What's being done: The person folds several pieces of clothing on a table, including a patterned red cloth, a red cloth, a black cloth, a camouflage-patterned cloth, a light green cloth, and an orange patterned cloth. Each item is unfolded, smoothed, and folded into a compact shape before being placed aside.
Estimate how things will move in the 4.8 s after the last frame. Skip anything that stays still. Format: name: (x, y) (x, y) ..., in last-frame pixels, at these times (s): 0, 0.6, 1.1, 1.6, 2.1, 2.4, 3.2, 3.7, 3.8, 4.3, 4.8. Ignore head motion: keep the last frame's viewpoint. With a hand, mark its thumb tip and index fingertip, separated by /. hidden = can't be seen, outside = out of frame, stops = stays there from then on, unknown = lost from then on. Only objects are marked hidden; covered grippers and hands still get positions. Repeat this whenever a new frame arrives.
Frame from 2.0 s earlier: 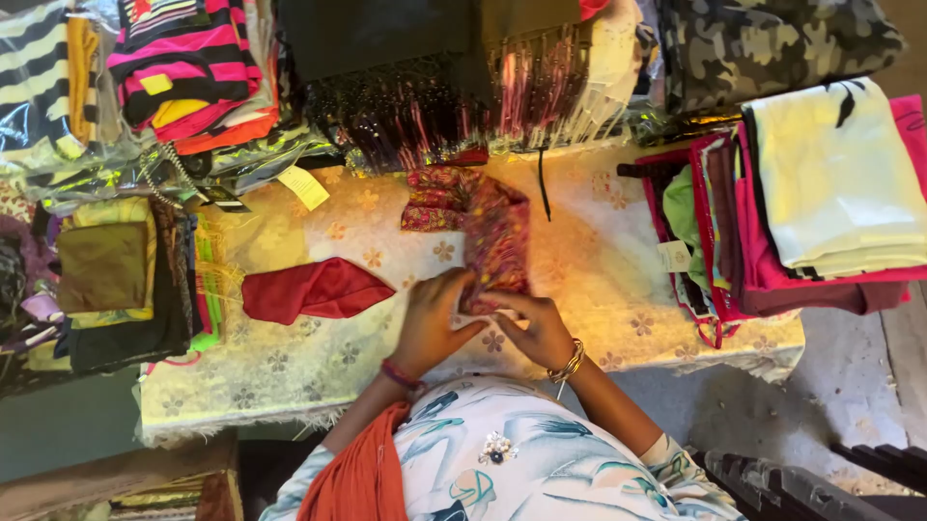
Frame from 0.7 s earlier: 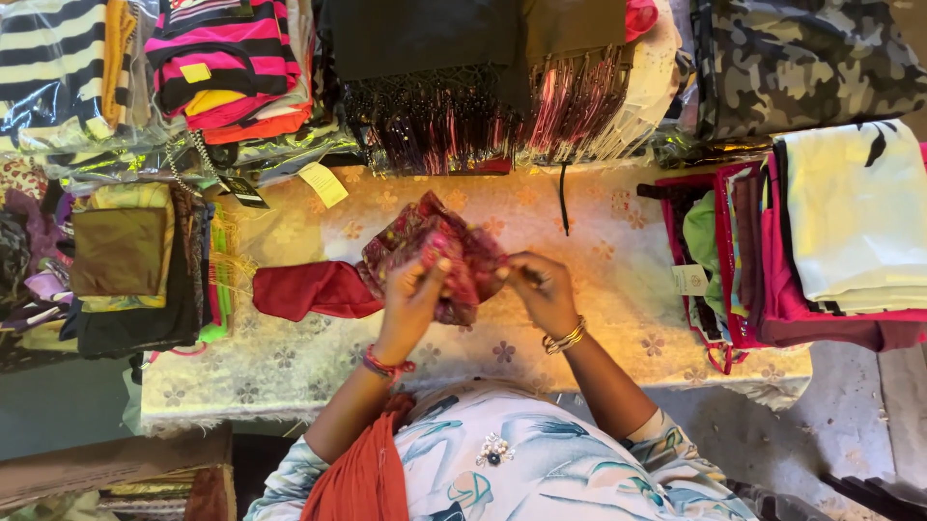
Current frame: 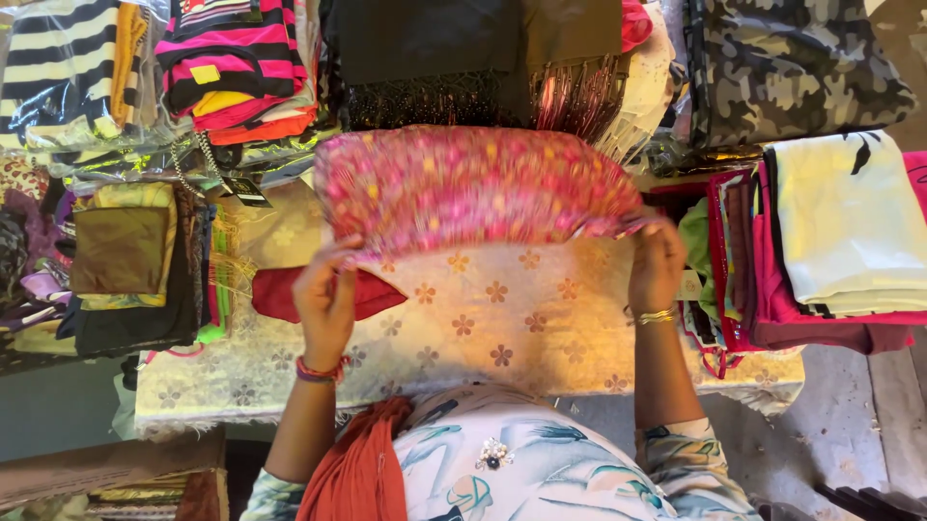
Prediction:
patterned red floral cloth: (471, 185) (469, 265) (466, 276) (471, 242) (492, 217) (491, 246) (492, 269) (486, 230) (483, 225) (479, 248) (460, 270)
left hand: (350, 262)/(355, 254) (391, 360)/(382, 358) (373, 277)/(365, 262) (343, 252)/(345, 244) (371, 272)/(368, 264) (375, 296)/(370, 290) (362, 242)/(368, 236) (383, 252)/(389, 253) (436, 283)/(441, 275) (370, 253)/(371, 251) (453, 318)/(457, 314)
right hand: (651, 233)/(644, 250) (584, 304)/(589, 307) (562, 262)/(577, 248) (603, 230)/(603, 219) (623, 244)/(633, 237) (608, 282)/(605, 272) (614, 236)/(613, 235) (603, 244)/(600, 244) (555, 273)/(553, 272) (574, 246)/(572, 248) (518, 338)/(512, 338)

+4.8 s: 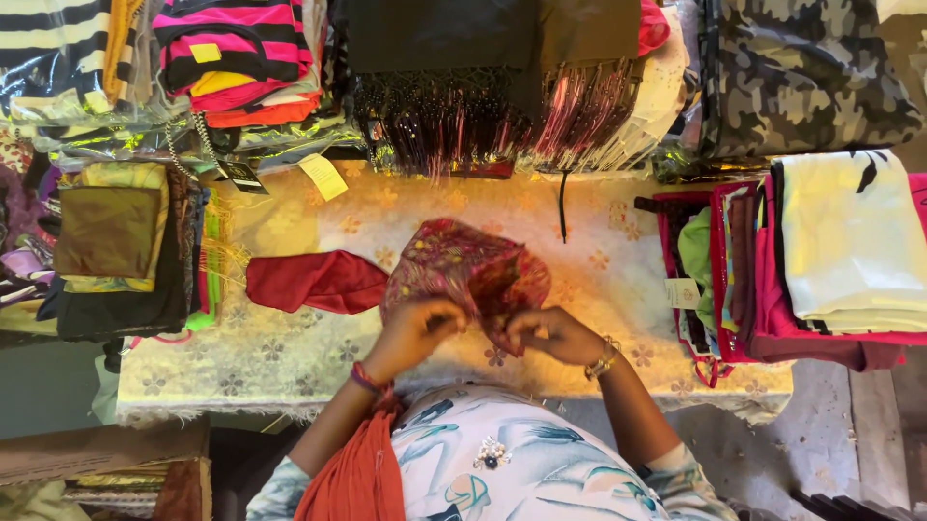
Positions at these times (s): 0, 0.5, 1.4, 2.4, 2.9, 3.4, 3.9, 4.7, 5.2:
patterned red floral cloth: (463, 272) (449, 248) (438, 277) (482, 241) (468, 270) (468, 260) (475, 253) (489, 260) (438, 293)
left hand: (456, 320)/(459, 317) (467, 307)/(471, 298) (468, 326)/(472, 312) (408, 277)/(409, 270) (422, 327)/(419, 323) (419, 247)/(420, 237) (433, 262)/(427, 229) (460, 289)/(477, 248) (412, 283)/(426, 269)
right hand: (519, 343)/(512, 343) (501, 310)/(494, 309) (495, 323)/(486, 301) (555, 264)/(553, 249) (525, 326)/(523, 310) (521, 267)/(520, 253) (530, 256)/(529, 228) (518, 254)/(514, 244) (500, 259)/(499, 234)

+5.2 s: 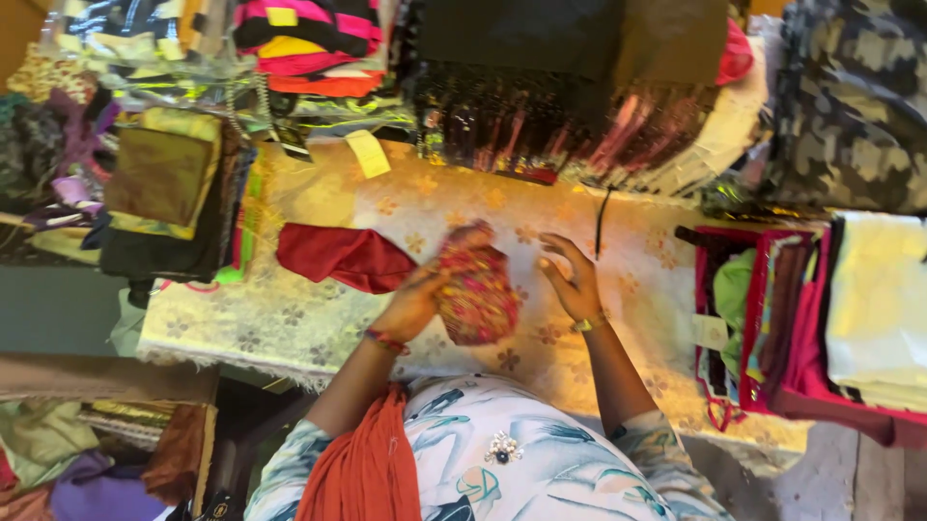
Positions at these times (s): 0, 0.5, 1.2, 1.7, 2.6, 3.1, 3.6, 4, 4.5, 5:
patterned red floral cloth: (475, 287) (2, 180) (120, 202) (133, 190) stops
plain red satin cloth: (345, 256) (345, 256) (345, 256) (345, 256) (404, 306) (461, 222) (461, 233) (459, 259) (461, 241) (456, 236)
left hand: (448, 270)/(463, 258) (108, 204)/(71, 176) (203, 171)/(185, 133) (301, 232)/(302, 227) (444, 283)/(446, 278) (408, 204)/(409, 198) (400, 284)/(405, 280) (401, 301)/(404, 298) (409, 250)/(407, 222) (441, 279)/(444, 253)
right hand: (540, 263)/(544, 237) (552, 314)/(562, 285) (549, 314)/(561, 285) (550, 311)/(562, 283) (457, 304)/(464, 275) (544, 236)/(543, 228) (525, 303)/(521, 292) (523, 311)/(521, 302) (509, 264)/(529, 221) (496, 287)/(500, 257)

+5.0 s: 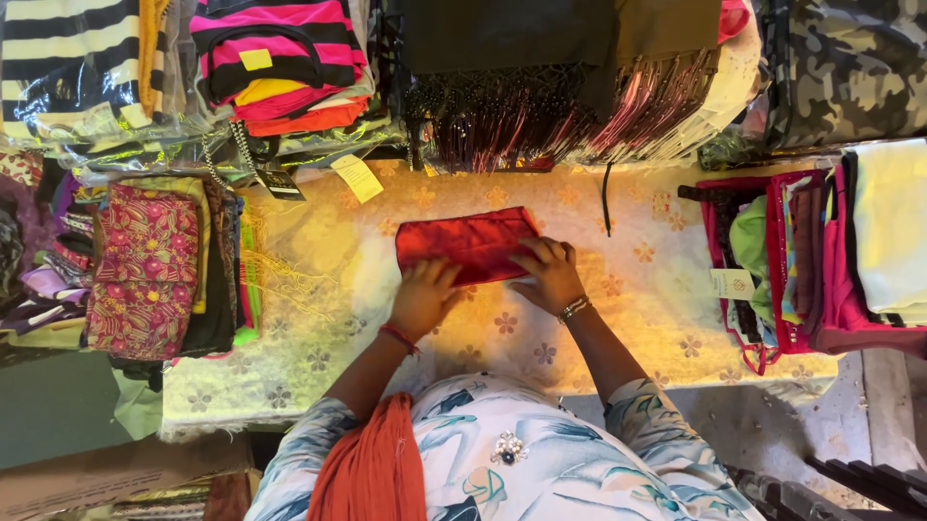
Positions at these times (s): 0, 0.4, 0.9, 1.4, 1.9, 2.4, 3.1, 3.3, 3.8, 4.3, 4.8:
plain red satin cloth: (466, 246) (464, 243) (443, 309) (438, 291) (424, 298) (184, 239) (135, 245) (137, 224) (133, 240) (149, 207) (134, 222)
left hand: (458, 290)/(455, 264) (446, 292)/(468, 270) (448, 271)/(452, 274) (411, 269)/(417, 281) (408, 304)/(395, 258) (159, 250)/(119, 210) (151, 268)/(64, 250) (149, 244)/(51, 210) (153, 276)/(73, 252) (146, 228)/(114, 186) (143, 262)/(97, 229)
right hand: (514, 287)/(512, 257) (522, 251)/(521, 245) (463, 313)/(455, 300) (477, 284)/(472, 285) (473, 264)/(458, 259) (498, 302)/(495, 273) stops

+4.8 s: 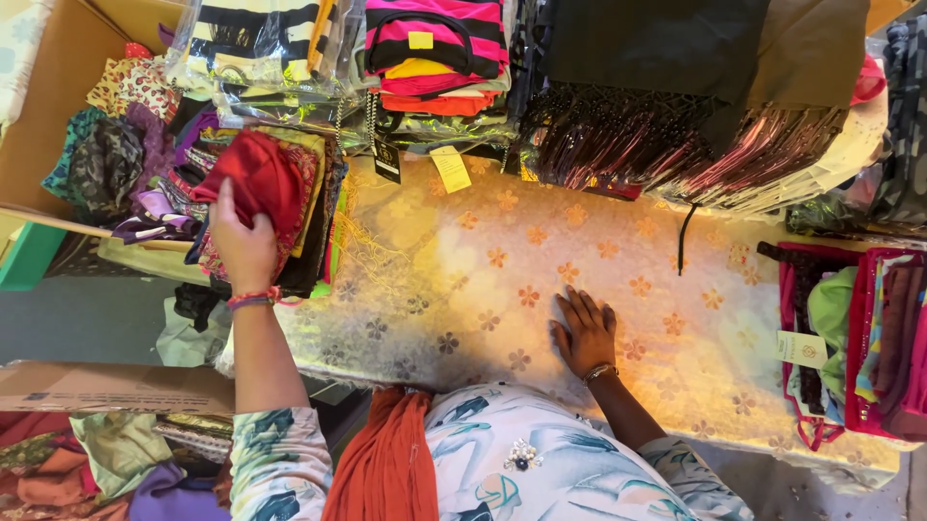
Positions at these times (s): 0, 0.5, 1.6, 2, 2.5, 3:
plain red satin cloth: (258, 177) (249, 179) (271, 181) (258, 199) (251, 186) (251, 186)
rust brown cloth: (266, 480) (266, 480) (266, 480) (266, 480) (266, 480) (247, 462)
left hand: (255, 215)/(225, 176) (289, 199)/(270, 170) (311, 178)/(250, 143) (308, 226)/(270, 194) (236, 419)/(203, 420) (266, 466)/(240, 470)

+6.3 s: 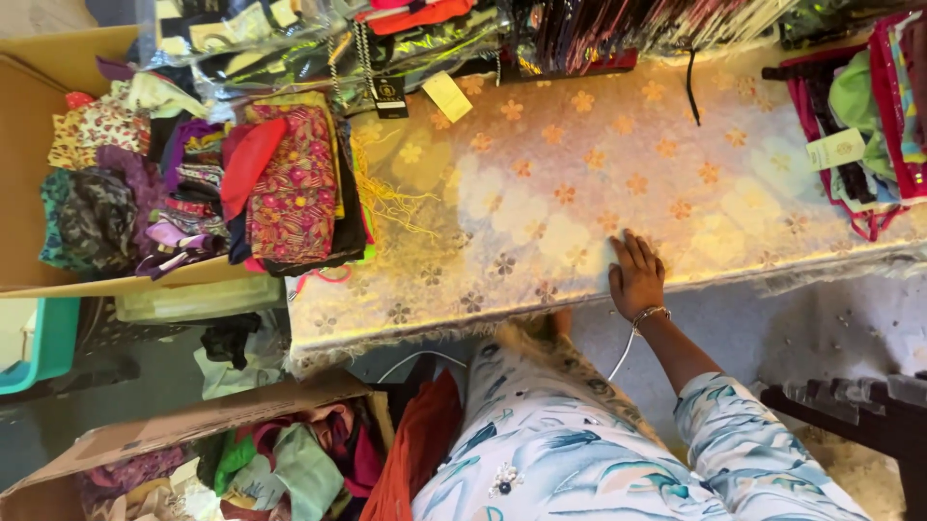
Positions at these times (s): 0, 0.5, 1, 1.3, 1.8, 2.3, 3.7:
black cloth with drawstring: hidden hidden hidden (585, 200) (634, 151) (684, 172) (606, 181)
right hand: (614, 268)/(613, 239) (611, 260)/(612, 228) (617, 267)/(611, 240) (637, 257)/(628, 225) (660, 217)/(662, 226) (687, 247)/(681, 217) (735, 170)/(745, 170)

